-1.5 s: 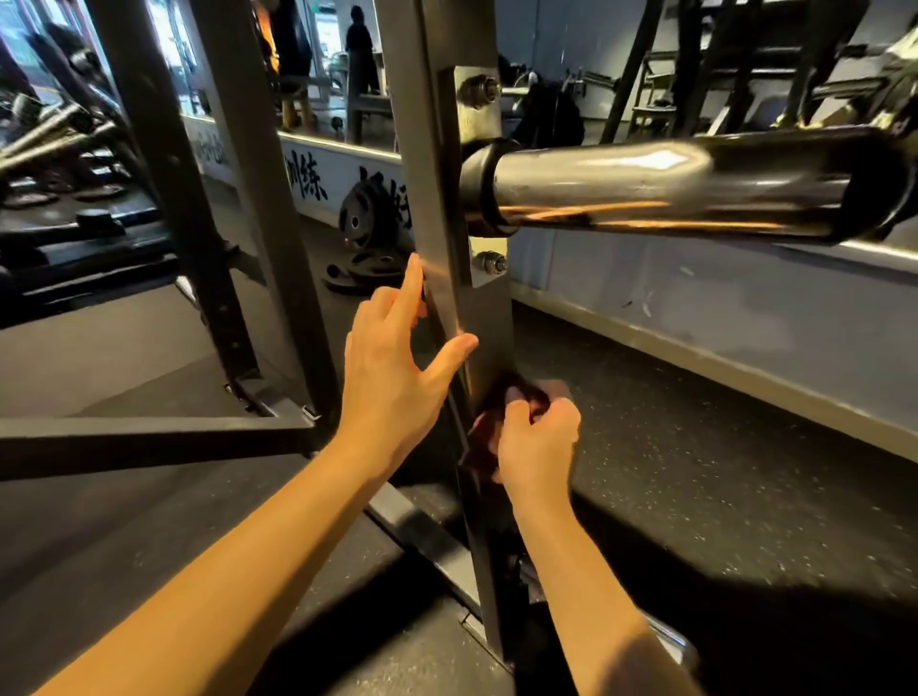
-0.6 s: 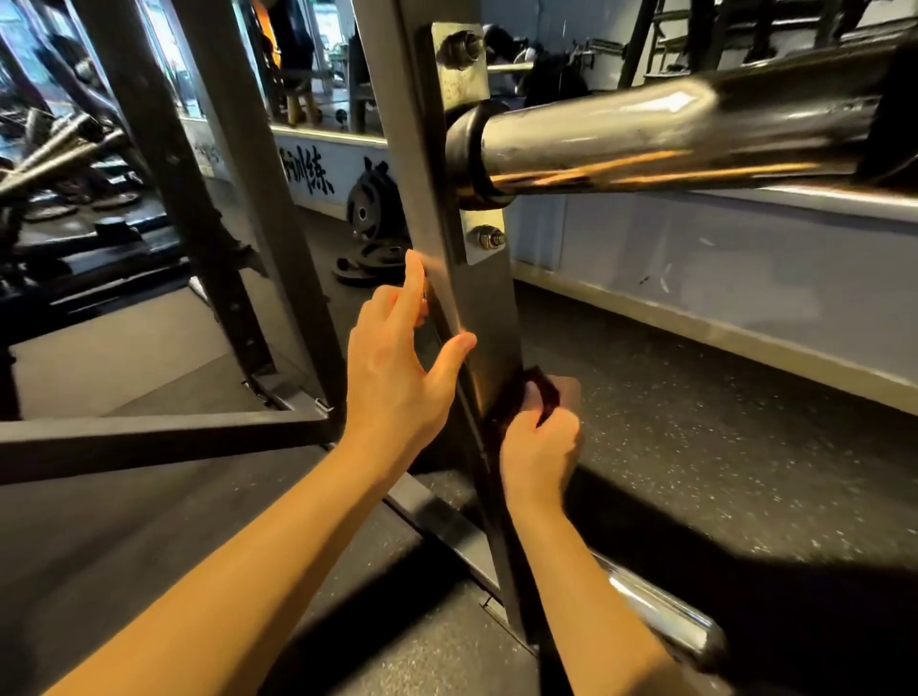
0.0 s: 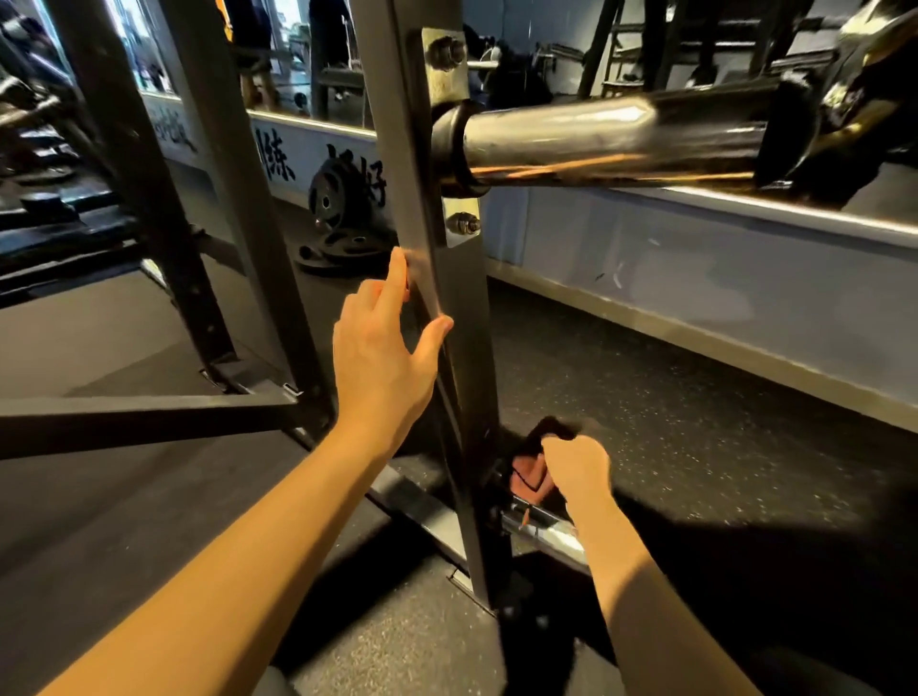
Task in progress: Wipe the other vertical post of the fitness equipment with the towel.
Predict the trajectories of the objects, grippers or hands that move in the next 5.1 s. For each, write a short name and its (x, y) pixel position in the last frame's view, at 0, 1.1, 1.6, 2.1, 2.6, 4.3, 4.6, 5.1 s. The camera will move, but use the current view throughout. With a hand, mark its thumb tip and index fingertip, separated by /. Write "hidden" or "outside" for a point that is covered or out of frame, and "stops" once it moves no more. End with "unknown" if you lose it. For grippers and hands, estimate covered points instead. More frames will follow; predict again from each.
small reddish-brown towel: (534, 469) (461, 398) (456, 384) outside hidden hidden hidden hidden
left hand: (442, 319)/(388, 248) (447, 340)/(399, 271) (406, 324)/(405, 286) outside unknown
right hand: (551, 435)/(543, 465) (476, 383)/(476, 378) (469, 366)/(467, 354) outside unknown

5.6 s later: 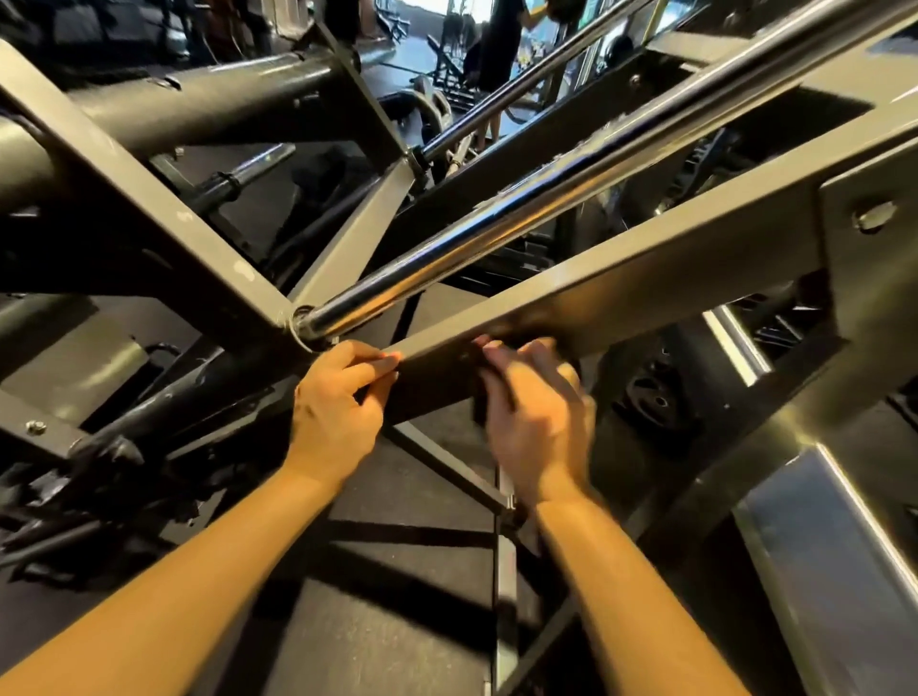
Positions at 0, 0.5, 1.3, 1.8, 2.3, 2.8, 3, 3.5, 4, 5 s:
small reddish-brown towel: (488, 379) (464, 420) (403, 397) (413, 413) (459, 402) (464, 419) (489, 391) (469, 370) (417, 423) (389, 436)
left hand: (387, 373)/(392, 357) (389, 372)/(393, 357) (375, 380)/(393, 356) (366, 390)/(375, 367) (372, 409)/(372, 367) (452, 427)/(431, 402) (480, 384)/(474, 358) (453, 361)/(448, 365) (396, 407)/(382, 412) (371, 424)/(352, 418)
right hand: (501, 361)/(495, 341) (461, 408)/(462, 389) (411, 390)/(411, 367) (424, 405)/(417, 388) (459, 380)/(462, 364) (461, 403)/(463, 369) (499, 375)/(493, 339) (547, 321)/(526, 295) (434, 364)/(423, 346) (383, 383)/(385, 365)

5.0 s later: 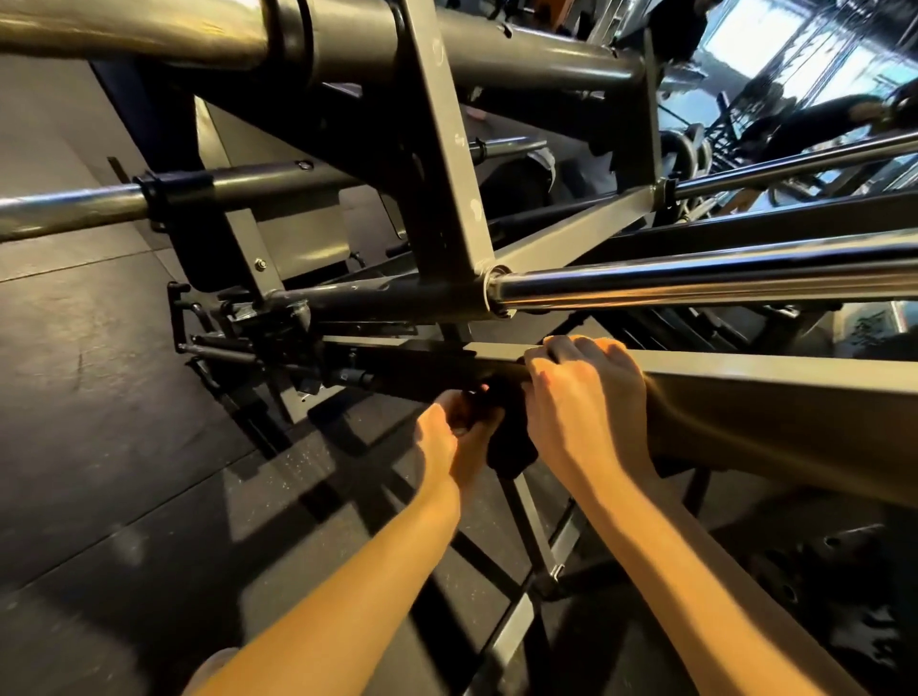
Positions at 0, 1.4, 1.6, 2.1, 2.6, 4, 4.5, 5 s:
small reddish-brown towel: (502, 429) (523, 418) (452, 434) (431, 389) (508, 413) (409, 190) (411, 173) (444, 239)
left hand: (493, 408)/(479, 391) (528, 415)/(528, 413) (444, 427)/(446, 418) (419, 391)/(414, 380) (489, 407)/(493, 390) (412, 172)/(397, 142) (417, 163)/(416, 136) (444, 247)/(451, 215)
right hand: (529, 376)/(540, 361) (550, 389)/(547, 368) (561, 391)/(553, 365) (553, 385)/(547, 362) (552, 391)/(544, 379) (477, 198)/(457, 173) (486, 213)/(452, 173) (491, 211)/(457, 168)

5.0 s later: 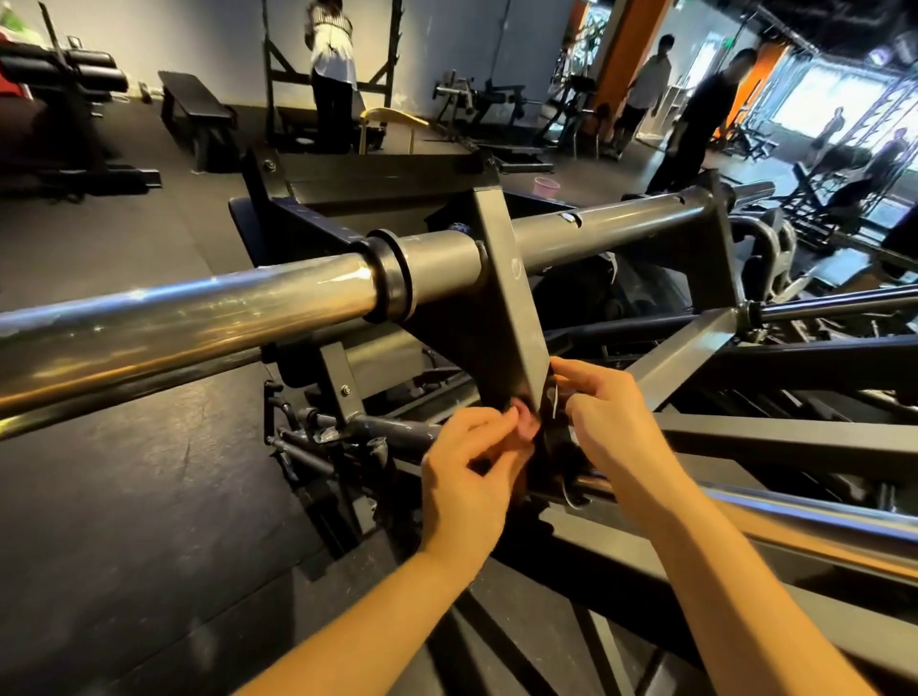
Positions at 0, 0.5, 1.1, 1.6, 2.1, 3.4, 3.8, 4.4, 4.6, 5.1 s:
small reddish-brown towel: (521, 435) (515, 479) (516, 441) (559, 398) (553, 349) (527, 307) (547, 368) (450, 278) (392, 245) (400, 228)
left hand: (521, 440)/(528, 413) (501, 470)/(519, 450) (512, 403)/(529, 383) (517, 309)/(510, 175) (518, 293)/(483, 199) (505, 273)/(493, 200) (497, 266)/(490, 180) (415, 263)/(393, 209) (397, 279)/(391, 236) (384, 272)/(373, 231)
right hand: (567, 399)/(532, 356) (577, 407)/(534, 359) (538, 422)/(531, 395) (546, 416)/(566, 410) (548, 353)/(555, 342) (517, 309)/(509, 309) (535, 375)/(537, 378) (461, 245)/(457, 219) (399, 201)/(375, 192) (415, 206)/(391, 191)

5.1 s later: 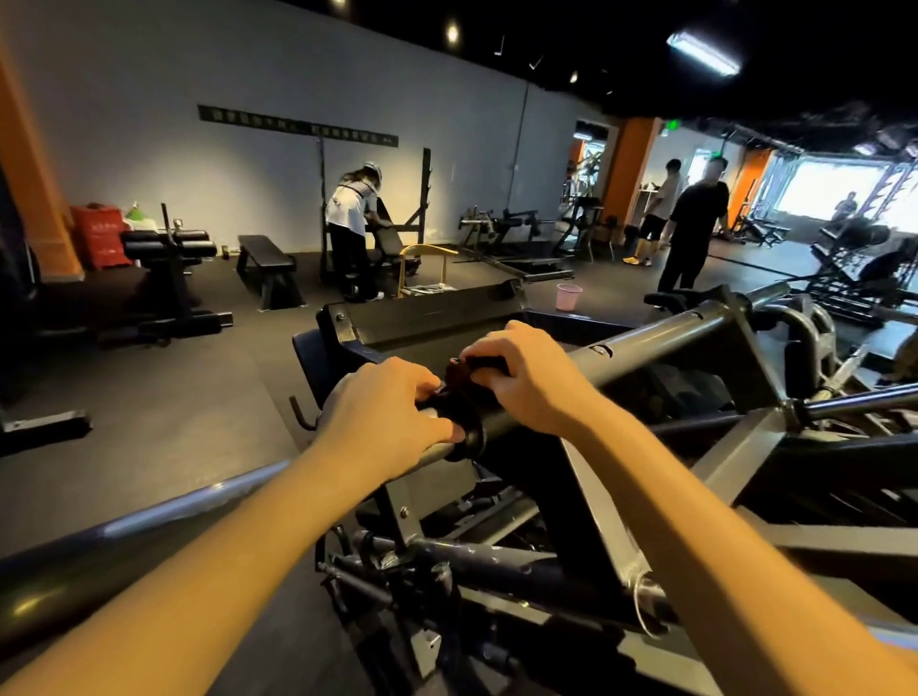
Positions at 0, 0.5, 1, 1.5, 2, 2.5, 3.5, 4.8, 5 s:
small reddish-brown towel: (468, 380) (487, 423) (489, 512) (430, 635) (416, 390) (351, 434) (148, 505) outside outside
left hand: (462, 421)/(448, 386) (438, 413)/(418, 384) (522, 470)/(505, 445) (385, 537)/(419, 521) (376, 351)/(413, 343) (135, 514)/(178, 479) outside/(64, 514) outside outside
right hand: (479, 363)/(459, 352) (494, 396)/(483, 386) (507, 485)/(503, 446) (504, 560)/(479, 573) (442, 401)/(433, 374) (347, 434)/(349, 425) (168, 497)/(168, 479) outside outside

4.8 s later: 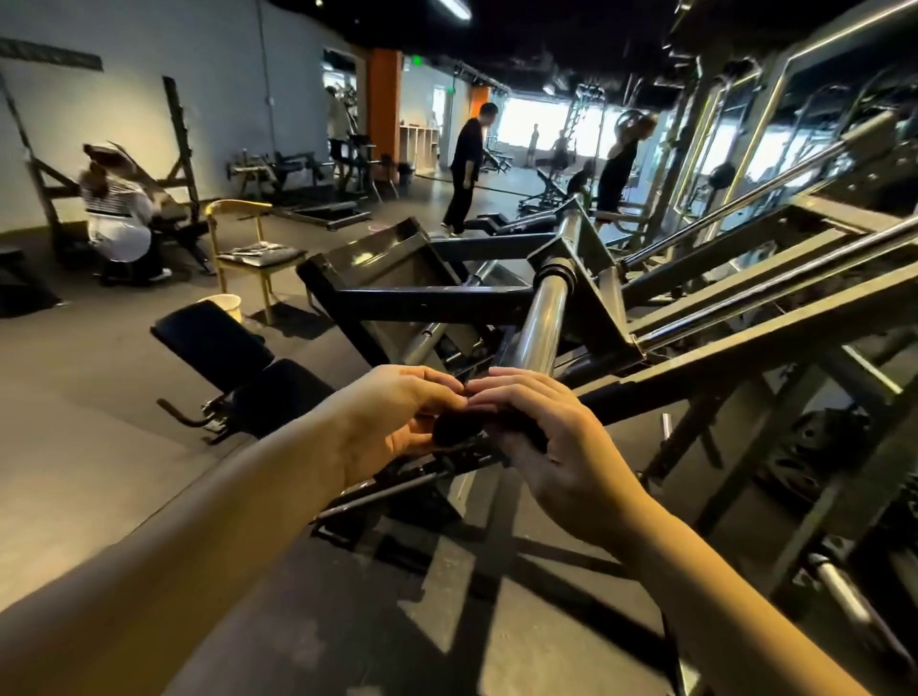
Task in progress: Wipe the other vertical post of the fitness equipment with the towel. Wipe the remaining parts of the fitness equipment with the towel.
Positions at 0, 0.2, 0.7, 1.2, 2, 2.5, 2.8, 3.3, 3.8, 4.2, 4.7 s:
small reddish-brown towel: (470, 423) (407, 424) (318, 425) (296, 465) (355, 410) (356, 410) (341, 434) (382, 393) (380, 388) (383, 410) (361, 436)
left hand: (461, 404)/(469, 395) (394, 402)/(402, 391) (308, 415)/(309, 409) (279, 483)/(278, 473) (303, 469)/(305, 464) (309, 467)/(313, 462) (318, 456)/(321, 451) (341, 428)/(342, 426) (349, 419)/(349, 419) (348, 419)/(350, 420) (342, 422)/(343, 422)
right hand: (491, 423)/(464, 397) (421, 429)/(403, 398) (341, 437)/(328, 421) (284, 461)/(306, 461) (341, 409)/(360, 418) (346, 411)/(347, 423) (324, 439)/(331, 447) (376, 387)/(375, 400) (373, 383)/(382, 398) (374, 404)/(370, 422) (359, 426)/(352, 439)

